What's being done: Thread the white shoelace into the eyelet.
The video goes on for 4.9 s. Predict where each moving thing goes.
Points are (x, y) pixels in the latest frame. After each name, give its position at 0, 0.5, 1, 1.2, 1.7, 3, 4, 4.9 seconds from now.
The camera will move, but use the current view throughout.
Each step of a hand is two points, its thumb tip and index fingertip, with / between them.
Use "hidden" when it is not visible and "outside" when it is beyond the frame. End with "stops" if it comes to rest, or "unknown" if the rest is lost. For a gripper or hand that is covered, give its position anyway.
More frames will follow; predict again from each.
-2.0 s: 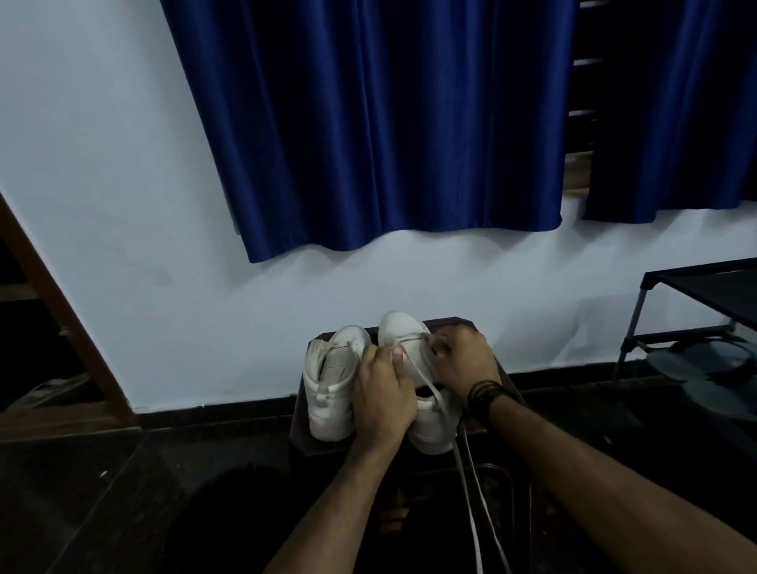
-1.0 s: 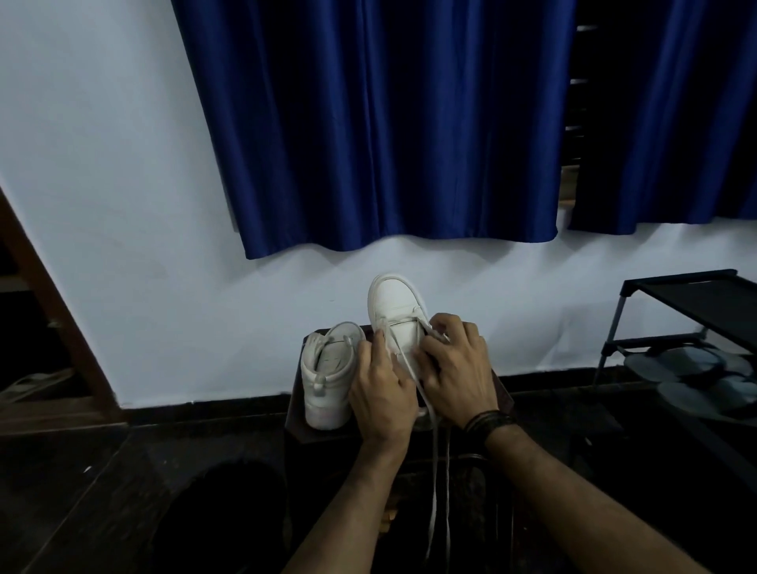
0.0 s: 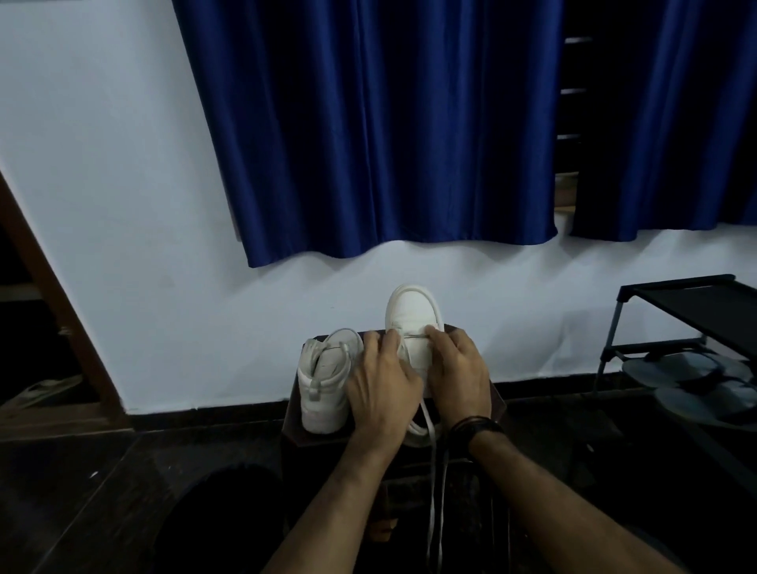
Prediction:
white sneaker: (419, 355) (416, 393) (407, 397) (413, 396) (407, 393) (407, 393) (411, 400) (405, 388)
white shoelace: (426, 414) (420, 408) (422, 408) (428, 405) (466, 327) (436, 334) (425, 415) (416, 407)
left hand: (401, 353)/(397, 333) (384, 351)/(391, 342) (371, 352)/(374, 340) (371, 351)/(375, 343) (434, 286)/(440, 283) (391, 295)/(382, 315) (381, 353)/(378, 364) (363, 360)/(367, 356)
right hand: (434, 358)/(427, 331) (429, 344)/(420, 341) (413, 356)/(430, 354) (409, 345)/(419, 358) (432, 253)/(437, 279) (502, 374)/(507, 384) (399, 320)/(389, 320) (409, 345)/(407, 342)

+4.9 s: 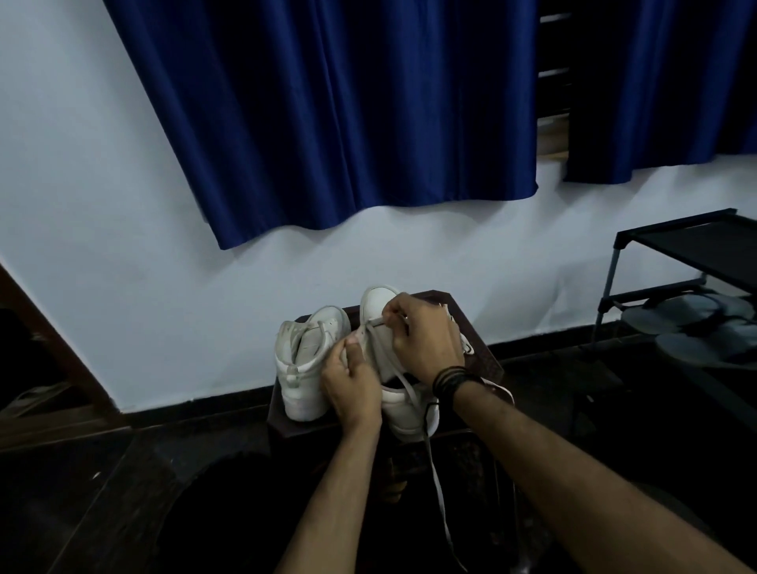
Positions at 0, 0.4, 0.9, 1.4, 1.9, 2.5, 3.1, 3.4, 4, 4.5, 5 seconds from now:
white shoelace: (406, 383) (405, 386) (407, 390) (409, 397) (426, 424) (426, 409) (337, 337) (378, 333) (339, 339) (357, 329) (375, 329)
left hand: (344, 340)/(349, 334) (345, 342)/(354, 339) (350, 341)/(357, 336) (353, 344)/(360, 337) (356, 337)/(370, 332) (363, 332)/(366, 339) (266, 345)/(260, 337) (358, 328)/(356, 311) (277, 326)/(272, 309) (318, 328)/(322, 329) (361, 335)/(363, 321)
right hand: (393, 318)/(390, 315) (380, 324)/(376, 320) (381, 327)/(377, 326) (376, 328)/(374, 325) (382, 320)/(379, 324) (384, 322)/(384, 320) (394, 328)/(389, 318) (389, 327)/(389, 318) (382, 331)/(391, 316) (387, 334)/(396, 306) (396, 331)/(399, 304)

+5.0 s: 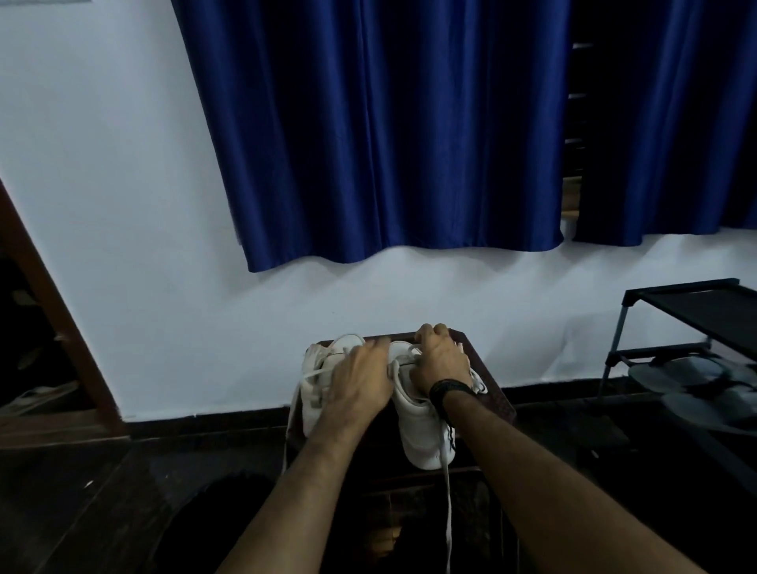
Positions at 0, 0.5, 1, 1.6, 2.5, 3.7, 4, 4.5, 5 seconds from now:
white shoelace: (400, 359) (373, 358) (408, 366) (438, 426) (481, 374) (382, 382) (379, 429) (423, 348) (420, 355)
left hand: (387, 363)/(388, 350) (332, 352)/(331, 357) (394, 341)/(380, 335) (389, 350)/(388, 368) (445, 328)/(451, 297) (430, 297)/(438, 303) (410, 332)/(418, 347) (409, 339)/(413, 342) (399, 349)/(399, 354)
right hand: (417, 362)/(421, 338) (425, 361)/(429, 335) (424, 357)/(427, 336) (398, 357)/(406, 364) (436, 295)/(435, 315) (436, 304)/(440, 324) (443, 332)/(435, 329) (438, 357)/(431, 361) (435, 347)/(434, 364)

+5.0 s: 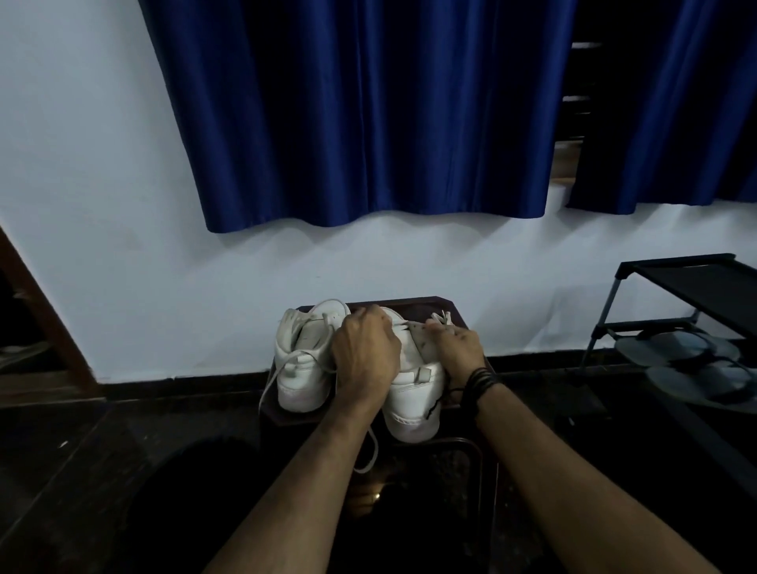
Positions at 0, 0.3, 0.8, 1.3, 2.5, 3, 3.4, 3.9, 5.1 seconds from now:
white shoelace: (405, 324) (410, 322) (415, 324) (420, 326) (420, 331) (422, 323) (460, 341) (419, 331) (444, 411)
left hand: (383, 317)/(383, 323) (395, 325)/(397, 334) (403, 324)/(402, 333) (402, 321)/(400, 325) (408, 340)/(409, 349) (408, 340)/(408, 344) (408, 333)/(406, 338) (402, 338)/(403, 339) (402, 336)/(388, 327)
right hand: (422, 317)/(419, 334) (432, 327)/(425, 329) (432, 322)/(422, 329) (433, 328)/(421, 329) (424, 326)/(418, 330) (436, 319)/(431, 325) (514, 309)/(503, 320) (424, 326)/(422, 341) (432, 330)/(423, 337)

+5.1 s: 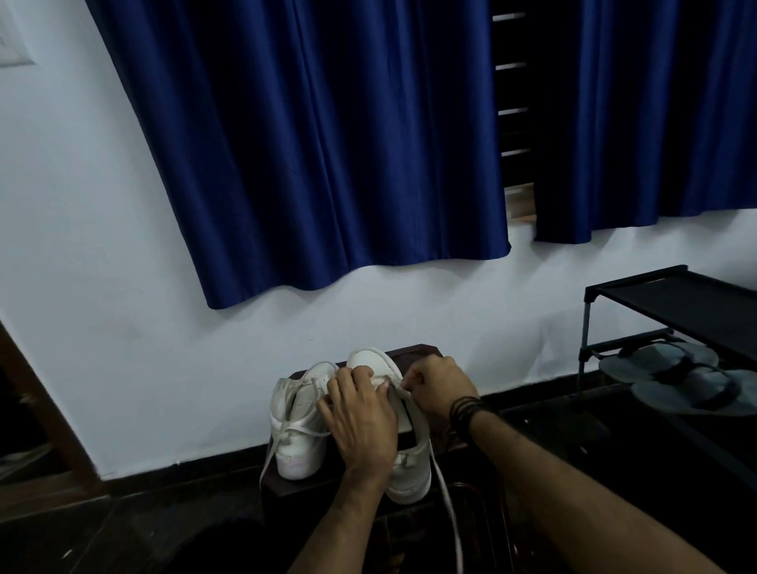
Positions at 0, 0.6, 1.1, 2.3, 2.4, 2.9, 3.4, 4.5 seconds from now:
white sneaker: (403, 426) (402, 425) (394, 421) (397, 425) (396, 425) (390, 440) (390, 440) (401, 427)
white shoelace: (432, 456) (450, 447) (377, 386) (408, 367) (407, 362) (426, 358) (412, 360) (443, 456)
left hand: (385, 389)/(370, 382) (381, 398)/(367, 382) (363, 406)/(364, 399) (358, 399)/(360, 402) (357, 398)/(358, 400) (398, 321)/(429, 354) (345, 331)/(349, 357) (368, 396)/(378, 388)
right hand: (410, 379)/(404, 387) (415, 369)/(409, 377) (422, 360)/(422, 383) (421, 341)/(424, 368) (417, 328)/(416, 357) (410, 290)/(395, 287) (462, 329)/(446, 339) (403, 374)/(405, 379)

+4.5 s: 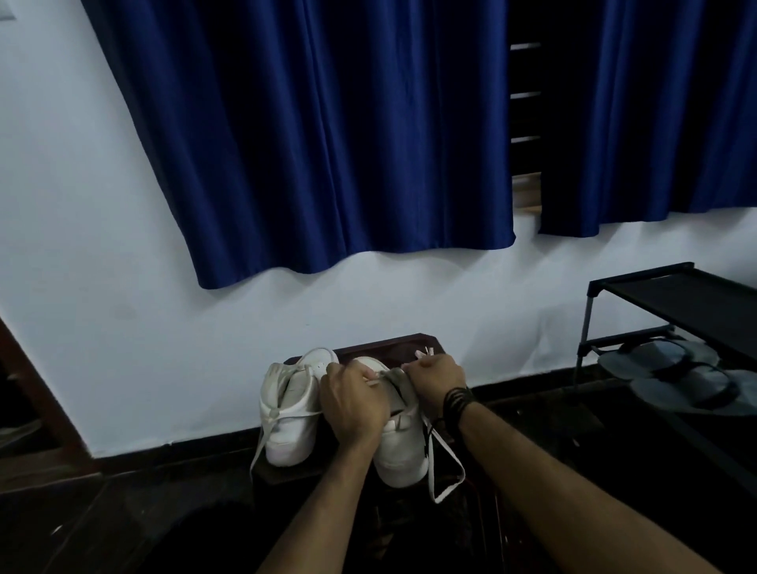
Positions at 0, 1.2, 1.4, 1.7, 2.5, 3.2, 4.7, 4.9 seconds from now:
white sneaker: (399, 420) (378, 409) (377, 412) (375, 415) (364, 418) stops
white shoelace: (440, 450) (375, 379) (369, 383) (366, 383) (358, 386) (366, 388) (363, 395) (366, 390)
left hand: (365, 387)/(376, 379) (361, 403)/(361, 394) (354, 405)/(348, 390) (346, 405)/(352, 411) (340, 407)/(344, 398) (347, 409)/(350, 405) (353, 405)/(358, 400) (353, 404)/(358, 401)
right hand: (402, 365)/(404, 370) (396, 376)/(392, 374) (396, 379)/(391, 374) (391, 378)/(386, 377) (374, 383)/(375, 384) (382, 387)/(382, 393) (373, 390)/(371, 390) (373, 389)/(375, 389)

